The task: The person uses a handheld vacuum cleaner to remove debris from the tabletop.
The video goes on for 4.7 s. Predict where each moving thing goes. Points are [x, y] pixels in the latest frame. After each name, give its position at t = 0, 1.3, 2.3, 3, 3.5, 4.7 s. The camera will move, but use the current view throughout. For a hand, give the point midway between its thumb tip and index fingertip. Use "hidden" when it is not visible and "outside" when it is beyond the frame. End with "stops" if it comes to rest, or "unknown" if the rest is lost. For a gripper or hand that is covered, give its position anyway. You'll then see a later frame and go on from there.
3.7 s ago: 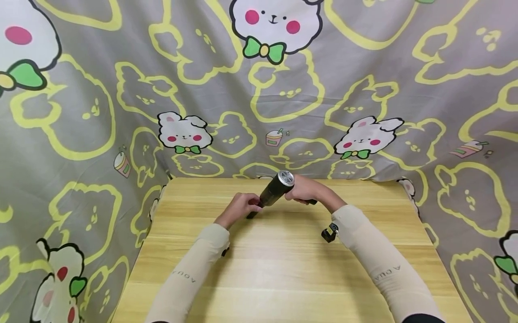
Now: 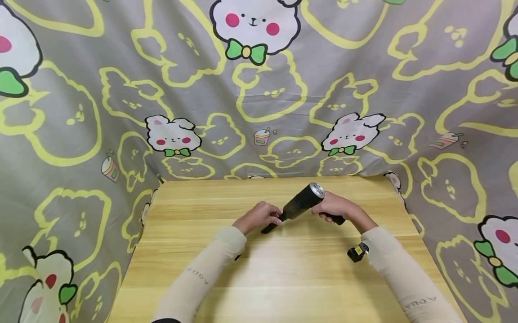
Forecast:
black handheld vacuum cleaner: [302, 201] [379, 213] [409, 230] [405, 234] [380, 225] [313, 209]
left hand: [284, 220] [355, 233] [379, 246] [371, 238] [346, 229] [281, 215]
right hand: [315, 216] [399, 233] [433, 254] [414, 256] [385, 243] [325, 229]

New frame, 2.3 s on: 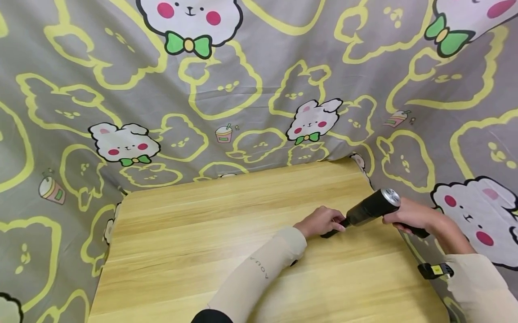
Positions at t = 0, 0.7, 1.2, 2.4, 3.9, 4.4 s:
black handheld vacuum cleaner: [372, 207] [370, 212] [347, 206] [284, 200] [264, 205] [262, 205]
left hand: [348, 226] [341, 220] [318, 215] [253, 211] [235, 206] [233, 207]
right hand: [394, 227] [379, 232] [353, 223] [297, 218] [276, 220] [274, 221]

